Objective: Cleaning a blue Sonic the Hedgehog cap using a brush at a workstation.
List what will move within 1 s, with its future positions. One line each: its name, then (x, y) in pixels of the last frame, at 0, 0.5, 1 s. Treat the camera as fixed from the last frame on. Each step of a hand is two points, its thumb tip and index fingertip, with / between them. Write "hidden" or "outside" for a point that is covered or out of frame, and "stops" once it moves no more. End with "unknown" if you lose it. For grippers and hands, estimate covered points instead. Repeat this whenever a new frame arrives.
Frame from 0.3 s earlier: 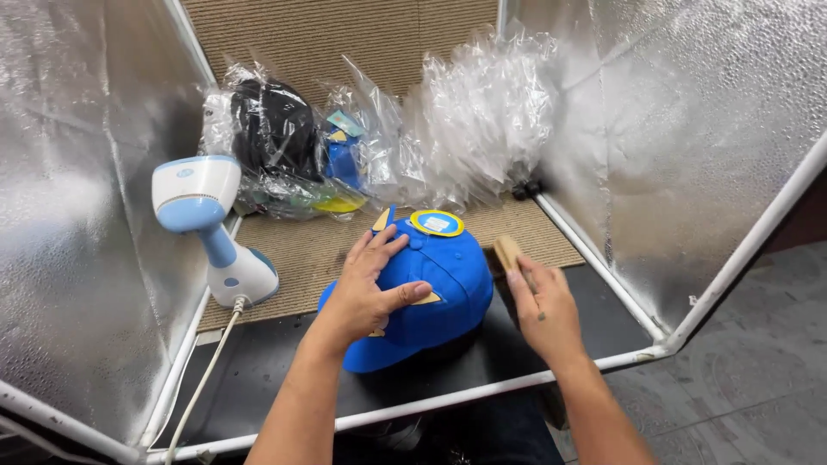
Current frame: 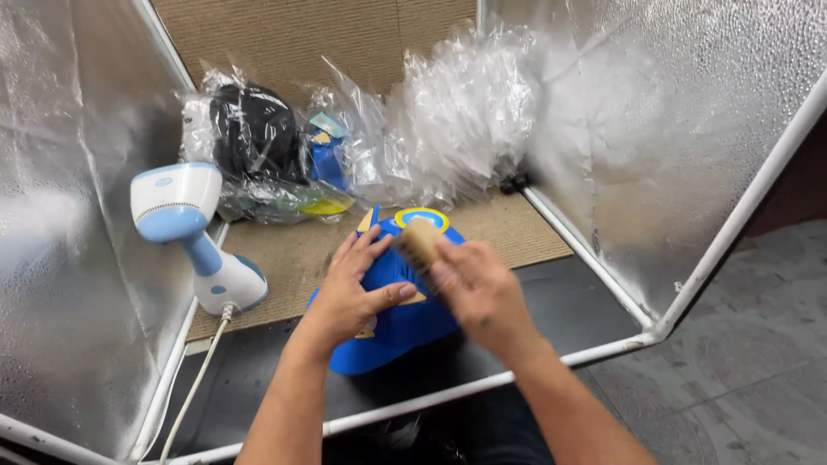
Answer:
wooden cleaning brush: (424, 251) (478, 269) (442, 336)
right hand: (439, 278)/(438, 249) (484, 281)/(495, 249) (462, 348)/(461, 318)

